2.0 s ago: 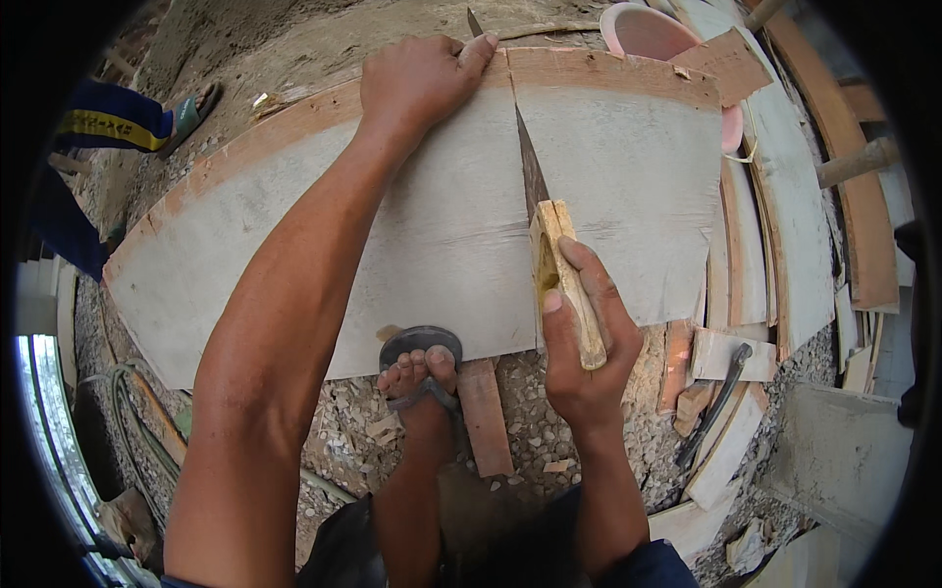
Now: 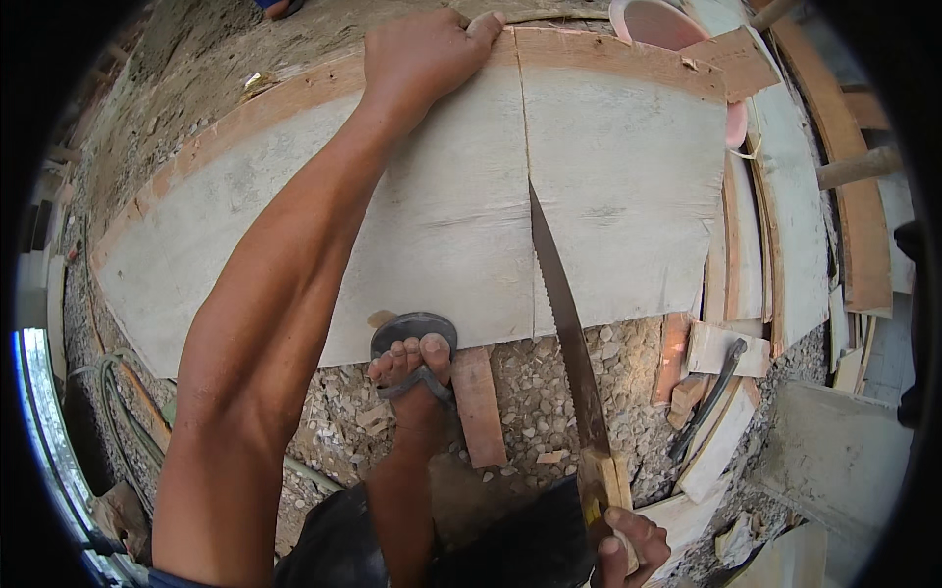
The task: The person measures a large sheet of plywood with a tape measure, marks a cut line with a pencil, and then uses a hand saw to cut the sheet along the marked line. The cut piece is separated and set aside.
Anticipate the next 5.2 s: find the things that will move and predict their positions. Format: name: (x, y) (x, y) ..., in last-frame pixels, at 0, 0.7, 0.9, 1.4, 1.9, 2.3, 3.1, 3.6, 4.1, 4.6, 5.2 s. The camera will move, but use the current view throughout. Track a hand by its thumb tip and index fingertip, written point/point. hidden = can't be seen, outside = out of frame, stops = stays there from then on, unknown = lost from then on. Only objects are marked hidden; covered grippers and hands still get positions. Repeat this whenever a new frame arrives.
hand saw with wooden handle: (589, 412) (562, 301) (574, 411) (552, 264) (557, 290) (570, 409) (567, 425) (570, 433) (552, 333) (577, 427) (573, 434)
left hand: (502, 27)/(454, 53) (499, 24)/(452, 42) (499, 17)/(459, 41) (493, 19)/(452, 47) (492, 16)/(449, 40) (482, 19)/(442, 45) (482, 18)/(440, 46) (477, 17)/(436, 44) (494, 21)/(457, 44) (503, 9)/(468, 17) (478, 17)/(439, 43)
right hand: (606, 505)/(601, 472) (566, 403)/(564, 370) (579, 495)/(576, 462) (573, 358)/(574, 319) (588, 409)/(581, 386) (592, 517)/(581, 506) (584, 548)/(576, 536) (591, 555)/(585, 538) (570, 439)/(587, 384) (611, 492)/(617, 464) (618, 520)/(626, 478)

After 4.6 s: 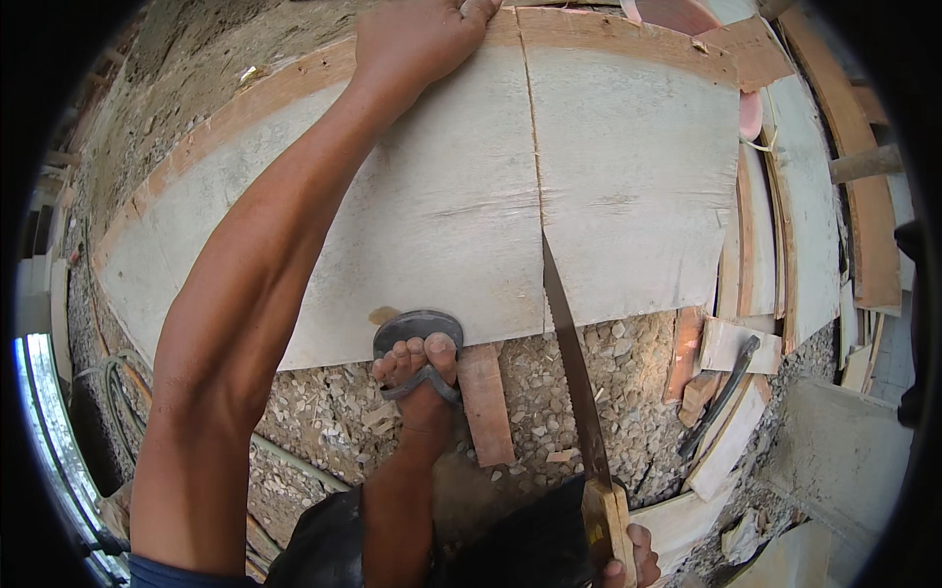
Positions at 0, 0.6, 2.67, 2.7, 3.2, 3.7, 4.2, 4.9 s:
hand saw with wooden handle: (590, 434) (586, 440) (517, 300) (518, 304) (568, 401) (523, 376) (552, 412) (528, 289)
large whitish plywood sheet: (442, 191) (441, 187) (464, 182) (468, 181) stops
left hand: outside/(470, 0) outside/(440, 28) outside/(399, 24) outside/(402, 23) outside/(405, 35) outside/(408, 29) outside/(410, 27) outside/(407, 17)
right hand: (624, 502)/(630, 471) (629, 531)/(639, 486) (504, 388)/(542, 316) (509, 390)/(547, 315) (546, 496)/(591, 421) (519, 483)/(552, 427) (551, 509)/(582, 455) (523, 398)/(543, 357)

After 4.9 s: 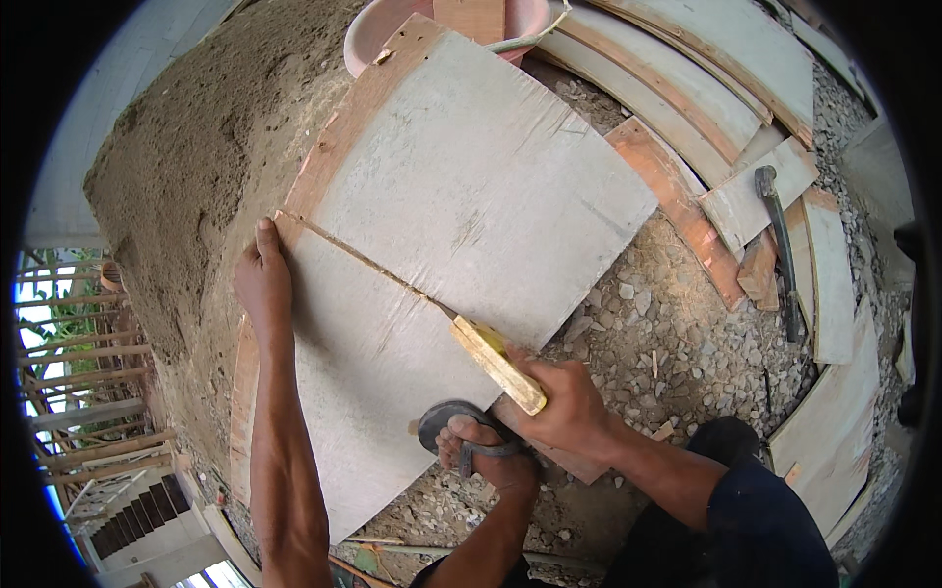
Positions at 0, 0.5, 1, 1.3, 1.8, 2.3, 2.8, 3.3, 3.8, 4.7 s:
hand saw with wooden handle: (483, 348) (498, 363) (508, 370) (516, 363) (619, 478) (585, 443) (577, 432) (527, 387) (535, 388) (609, 445)
large whitish plywood sheet: (405, 294) (408, 288) (395, 307) (379, 312) (407, 305) (414, 294) (411, 296) (413, 292) (397, 297) (406, 294)
left hand: (263, 215)/(270, 243) (269, 214)/(273, 246) (288, 217)/(292, 245) (286, 217)/(295, 246) (283, 211)/(293, 236) (273, 218)/(278, 238) (272, 212)/(279, 239) (275, 211)/(283, 233) (271, 211)/(273, 236) (275, 206)/(277, 229)
right hand: (538, 431)/(539, 387) (542, 425)/(537, 375) (543, 447)/(544, 372) (561, 424)/(557, 380) (651, 549)/(667, 482) (627, 520)/(627, 472) (618, 514)/(618, 468) (565, 462)/(568, 418) (600, 501)/(602, 470) (677, 529)/(674, 482)

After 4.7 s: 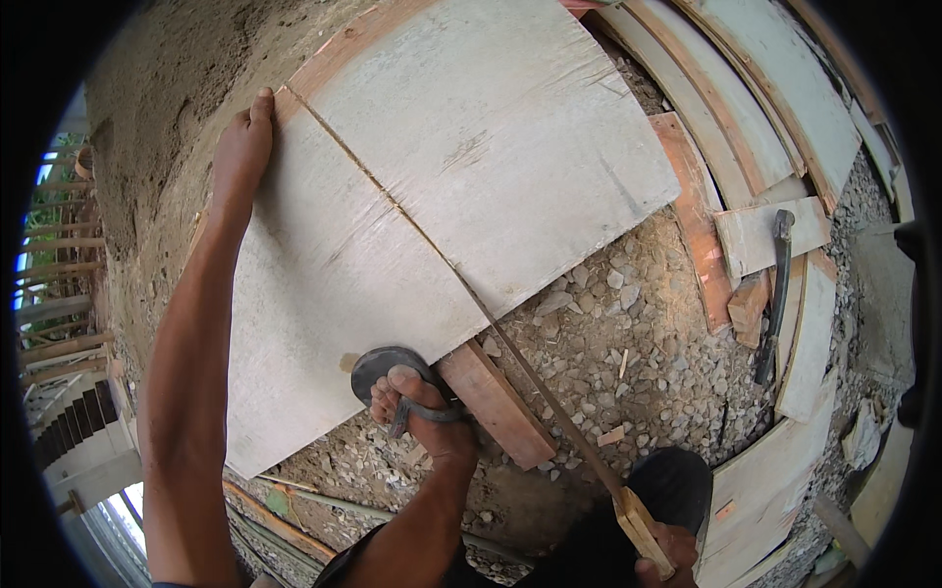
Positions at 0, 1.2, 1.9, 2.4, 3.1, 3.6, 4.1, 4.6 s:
hand saw with wooden handle: (581, 445) (506, 347) (506, 347) (506, 347) (503, 362) (465, 300) (484, 327) (479, 307)
large whitish plywood sheet: (375, 220) (343, 219) (361, 219) (382, 227) (387, 207) (378, 204) (375, 204) (393, 220)
left hand: (262, 90)/(256, 120) (278, 96)/(280, 124) (274, 90)/(280, 118) (290, 92)/(290, 121) (278, 94)/(272, 127) (256, 93)/(255, 126) (253, 92)/(249, 135) (289, 95)/(279, 134)
right hand: (626, 547)/(630, 496) (269, 88)/(296, 49) (306, 87)/(342, 34) (577, 462)/(586, 369) (547, 464)/(553, 419) (538, 431)/(544, 393) (509, 406)/(520, 365) (533, 423)/(548, 373)

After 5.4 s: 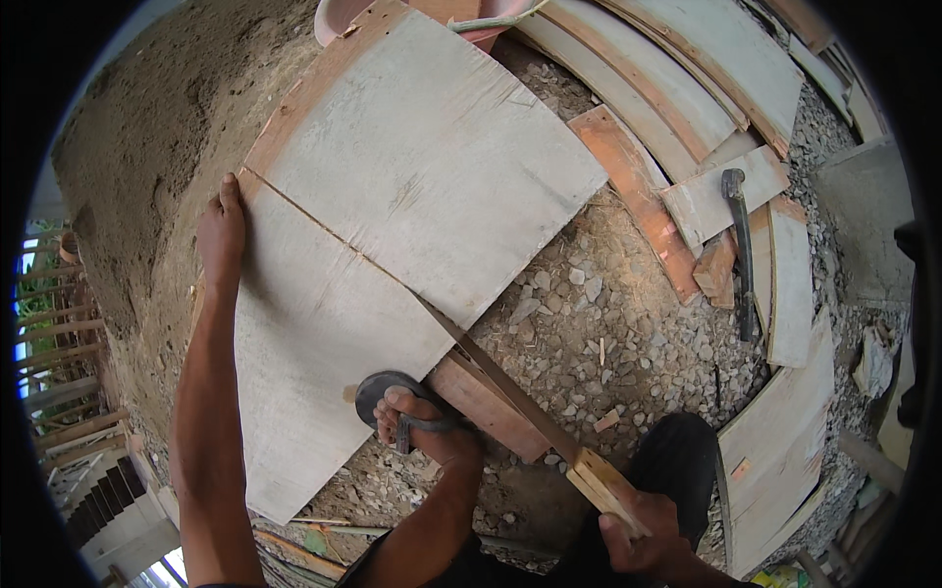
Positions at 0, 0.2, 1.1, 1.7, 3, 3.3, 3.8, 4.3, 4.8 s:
hand saw with wooden handle: (545, 426) (479, 359) (554, 436) (509, 381) (494, 374) (553, 444) (563, 453) (567, 461) (521, 393)
large whitish plywood sheet: (361, 262) (354, 255) (353, 270) (343, 260) (309, 263) (346, 267) (356, 268) (351, 267) (368, 288)
left hand: (228, 174)/(229, 199) (229, 176)/(226, 200) (220, 177)/(226, 204) (226, 174)/(221, 202) (225, 175)/(208, 192) (243, 171)/(245, 198) (239, 170)/(245, 199) (236, 170)/(243, 193) (279, 173)/(276, 199)
right hand: (586, 499)/(585, 461) (535, 447)/(536, 425) (609, 491)/(621, 446) (570, 448)/(568, 416) (540, 440)/(537, 410) (598, 523)/(599, 483) (615, 510)/(615, 479) (592, 488)/(597, 453) (557, 447)/(559, 409)

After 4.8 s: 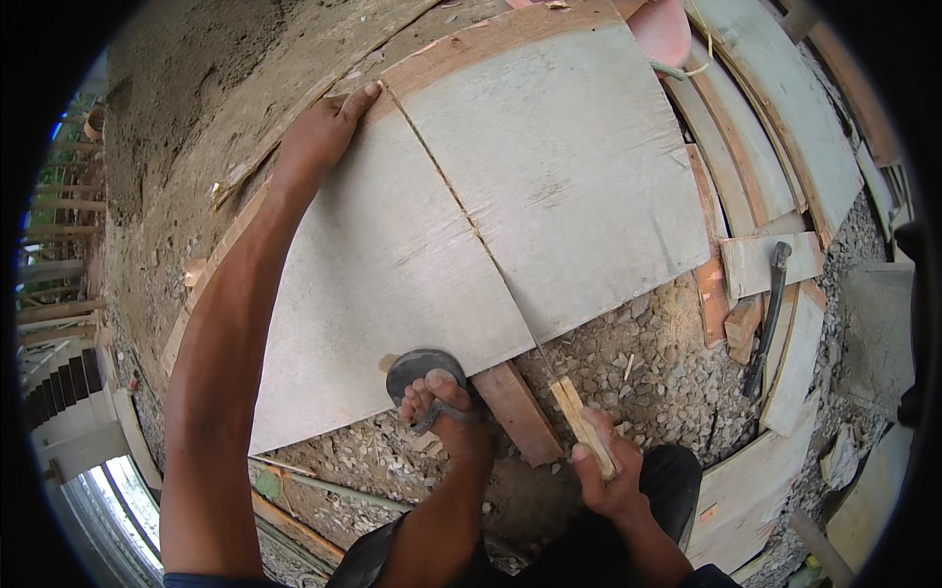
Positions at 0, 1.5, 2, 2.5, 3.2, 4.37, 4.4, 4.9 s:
hand saw with wooden handle: (559, 385) (560, 398) (536, 311) (531, 300) (562, 384) (575, 400) (558, 380) (563, 385)
large whitish plywood sheet: (427, 235) (408, 234) (355, 270) (352, 269) (381, 243) (420, 215) stops
left hand: (381, 84)/(355, 113) (404, 80)/(383, 104) (423, 72)/(399, 97) (419, 72)/(389, 95) (421, 81)/(385, 109) (380, 59)/(351, 86) (382, 59)/(348, 83) (377, 66)/(340, 89)
right hand: (578, 447)/(585, 411) (554, 452)/(553, 436) (570, 426)/(580, 386) (571, 430)/(578, 390) (593, 485)/(605, 442) (599, 478)/(608, 442) (589, 466)/(597, 430) (587, 477)/(601, 427)

